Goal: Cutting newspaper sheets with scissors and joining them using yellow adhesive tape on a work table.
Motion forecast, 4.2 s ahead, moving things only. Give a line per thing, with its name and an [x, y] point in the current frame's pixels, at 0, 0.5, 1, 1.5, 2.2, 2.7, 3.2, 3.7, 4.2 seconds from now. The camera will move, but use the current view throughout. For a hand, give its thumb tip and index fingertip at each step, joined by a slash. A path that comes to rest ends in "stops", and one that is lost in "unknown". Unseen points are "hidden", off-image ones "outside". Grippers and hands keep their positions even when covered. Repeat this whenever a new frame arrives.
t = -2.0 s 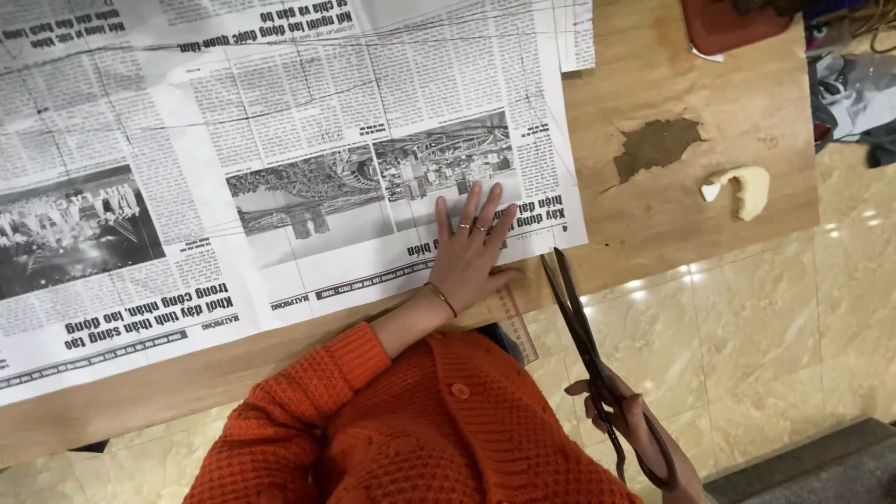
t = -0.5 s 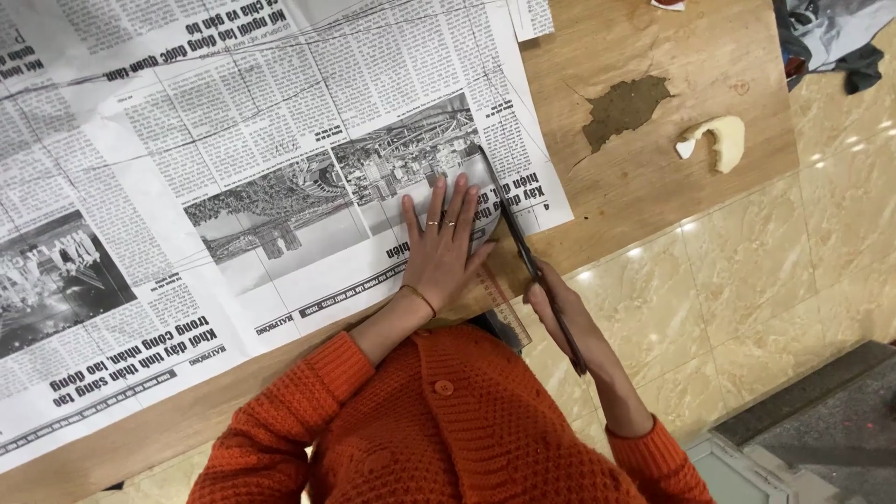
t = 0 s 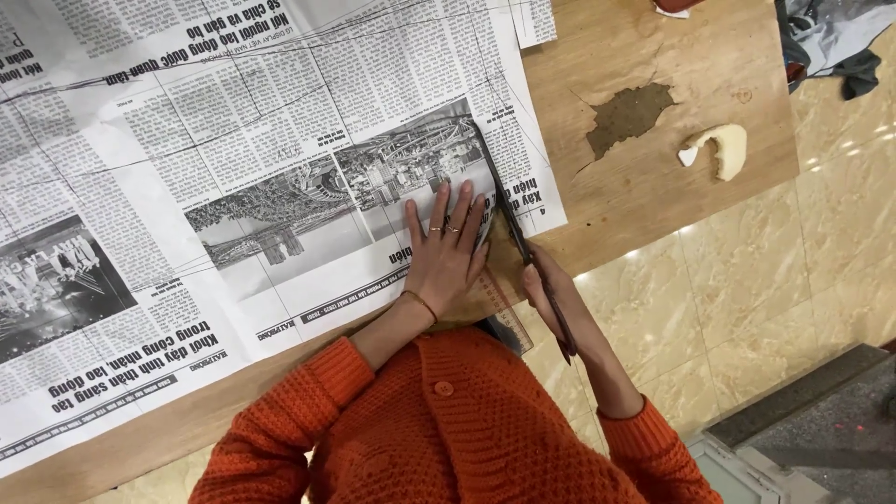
large tailor scissors: [521, 241] [511, 224] [523, 230] [623, 218] [675, 18] [607, 30] [632, 30] [649, 36] [581, 99]
small newspaper strip: hidden hidden hidden hidden hidden hidden [524, 147] [479, 147] [143, 437]
left hand: [488, 245]/[482, 197] [479, 249]/[487, 202] [479, 241]/[485, 199] [525, 240]/[493, 199] [573, 214]/[527, 166] [580, 215]/[531, 164] [572, 211]/[529, 165] [503, 240]/[482, 208] outside/[150, 483]
right hand: [528, 259]/[510, 241] [517, 244]/[501, 226] [537, 255]/[507, 227] [648, 240]/[598, 233] [698, 32]/[642, 24] [642, 41]/[583, 36] [675, 41]/[613, 31] [655, 80]/[648, 6] [539, 167]/[521, 113]

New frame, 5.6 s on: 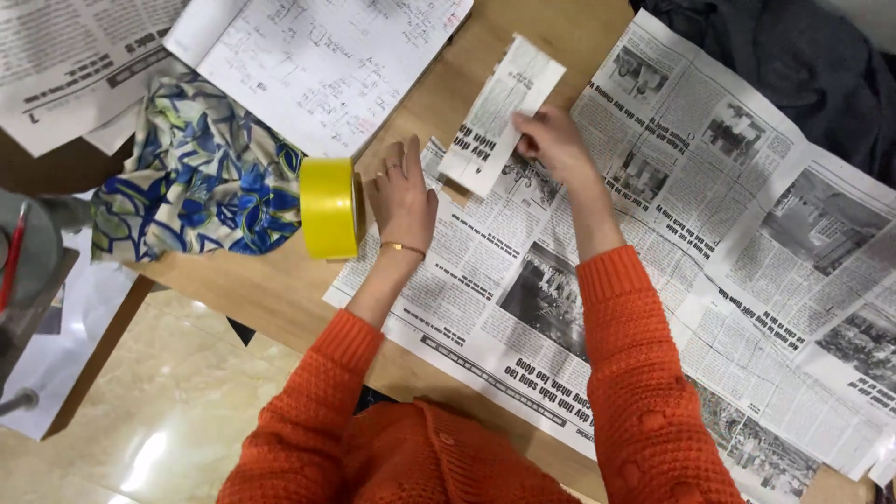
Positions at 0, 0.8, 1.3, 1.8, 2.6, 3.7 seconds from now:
small newspaper strip: [501, 115] [492, 133] [488, 137] [487, 139] [489, 135] [488, 154]
left hand: [427, 193]/[413, 138] [446, 211]/[451, 179] [443, 214]/[449, 182] [448, 212]/[456, 185] [460, 215]/[452, 178] [346, 242]/[287, 202]
right hand: [510, 114]/[519, 127] [500, 136]/[508, 130] [496, 144]/[499, 130] [505, 169]/[518, 148] [466, 203]/[477, 172] [356, 238]/[355, 190]

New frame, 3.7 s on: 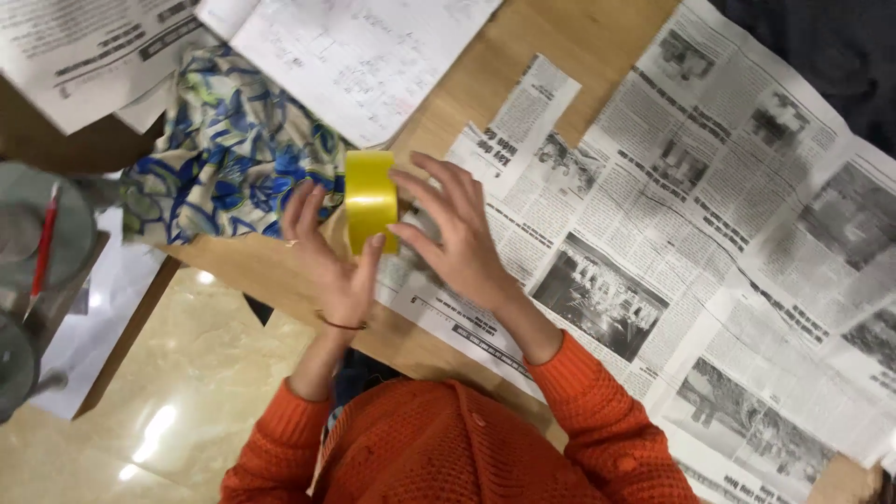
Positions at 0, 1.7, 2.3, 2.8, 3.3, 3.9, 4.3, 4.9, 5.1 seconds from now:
large tailor scissors: hidden outside [754, 394] [512, 257] [505, 247] [496, 235] [483, 232] [461, 134] [397, 88]
yellow tape roll: [371, 202] hidden [376, 240] [362, 254] [360, 258] [356, 262] [348, 258] [344, 237] [342, 229]
right hand: [391, 226]/[393, 176] outside [719, 422]/[756, 371] [519, 284]/[521, 219] [511, 283]/[514, 215] [505, 272]/[502, 207] [491, 268]/[485, 204] [453, 174]/[458, 122] [402, 124]/[396, 73]

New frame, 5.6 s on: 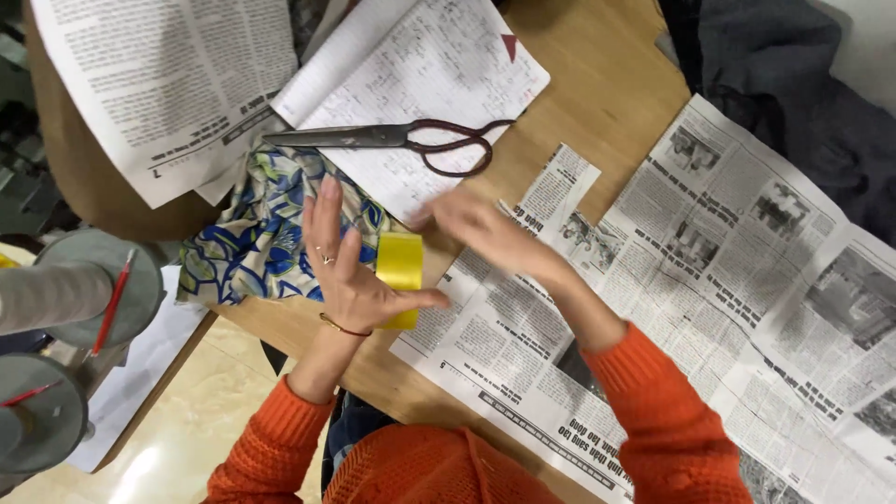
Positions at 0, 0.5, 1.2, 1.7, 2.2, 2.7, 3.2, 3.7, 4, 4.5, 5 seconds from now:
yellow tape roll: [398, 279] [398, 279] [398, 279] [398, 279] [398, 279] [398, 279] [398, 279] [393, 302] [392, 303] [387, 337] [368, 296]
left hand: [455, 306]/[358, 224] [458, 317]/[403, 260] [534, 296]/[531, 267] [538, 298]/[536, 262] [544, 306]/[541, 259] [540, 297]/[532, 261] [544, 382]/[546, 348] [403, 313]/[397, 274] [396, 312]/[393, 288] [392, 307]/[390, 309] [369, 288]/[359, 289]
right hand: [422, 212]/[407, 213] [444, 302]/[439, 296] [576, 241]/[563, 253] [564, 229]/[557, 244] [543, 240]/[561, 236] [547, 235]/[566, 221] [531, 259]/[537, 241] [406, 316]/[400, 278] [407, 308]/[407, 304] [398, 307]/[397, 307] [368, 352]/[375, 315]

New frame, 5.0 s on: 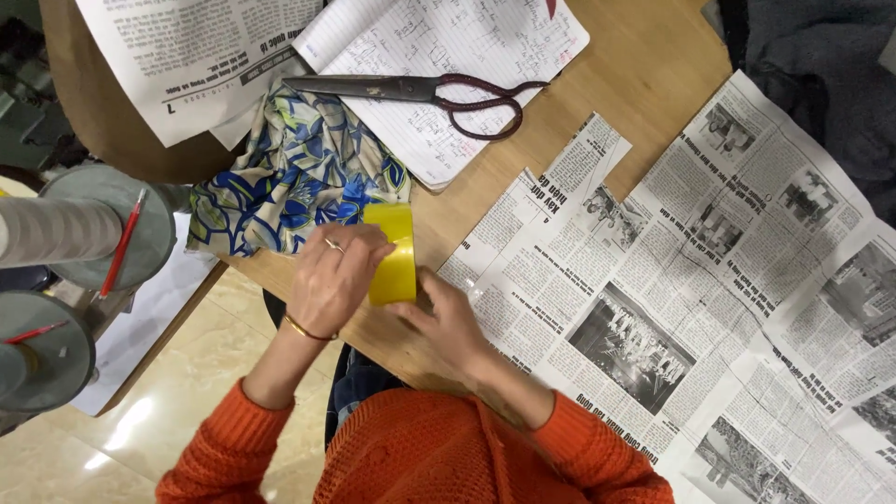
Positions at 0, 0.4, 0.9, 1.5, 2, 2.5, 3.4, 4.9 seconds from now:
large tailor scissors: [423, 90] [423, 90] [421, 94] [583, 239] [531, 244] [497, 204] [403, 89] [403, 89]
left hand: [398, 242]/[386, 243] [390, 245]/[384, 242] [385, 239]/[378, 240] [398, 241]/[381, 237] [403, 249]/[385, 241] [357, 208]/[355, 207] [478, 302]/[426, 207] [458, 216]/[434, 173]
right hand: [390, 308]/[398, 273] [413, 286]/[400, 257] [477, 123]/[453, 73] [551, 276]/[564, 213] [531, 279]/[525, 218] [490, 240]/[490, 183] [467, 226]/[434, 256] [593, 185]/[607, 184]

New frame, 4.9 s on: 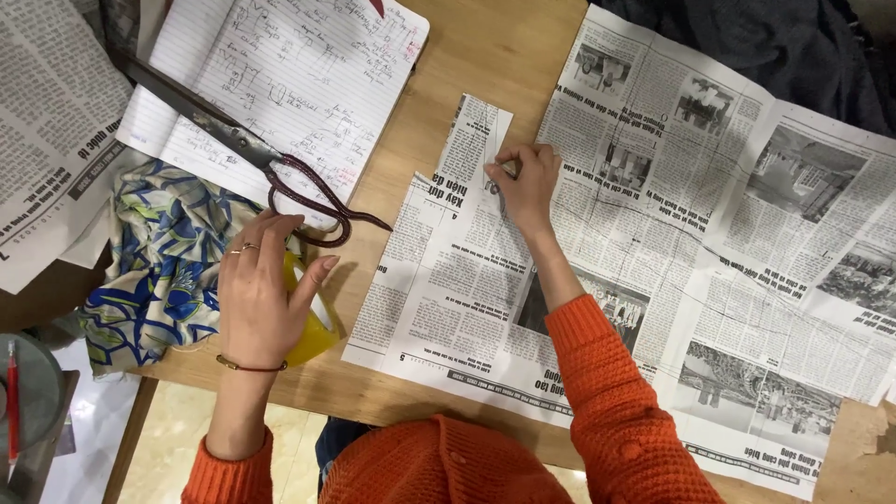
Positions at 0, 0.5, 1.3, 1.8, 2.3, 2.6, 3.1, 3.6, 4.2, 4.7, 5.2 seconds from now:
yellow tape roll: [307, 311] [306, 316] [311, 313] [317, 335] [305, 308] [259, 293] [244, 280] stops
large newspaper sheet with pen lines: [699, 266] [699, 266] [699, 266] [699, 266] [699, 266] [699, 266] [703, 270] [713, 272] [681, 252] stops
left hand: [336, 258]/[298, 224] [337, 256]/[299, 226] [334, 248]/[297, 226] [351, 340]/[311, 291] [336, 356]/[310, 333] [321, 330]/[296, 327] [340, 310]/[294, 282] [502, 367]/[500, 322] [599, 377]/[592, 329] [588, 367]/[585, 327] [594, 369]/[590, 330]
right hand: [488, 167]/[501, 162] [496, 152]/[511, 148] [443, 231]/[471, 173] [403, 371]/[402, 298] [455, 358]/[464, 312] [527, 356]/[547, 319] [533, 355]/[554, 324] [539, 369]/[566, 334] [742, 404]/[770, 393] [763, 419]/[787, 412] unknown

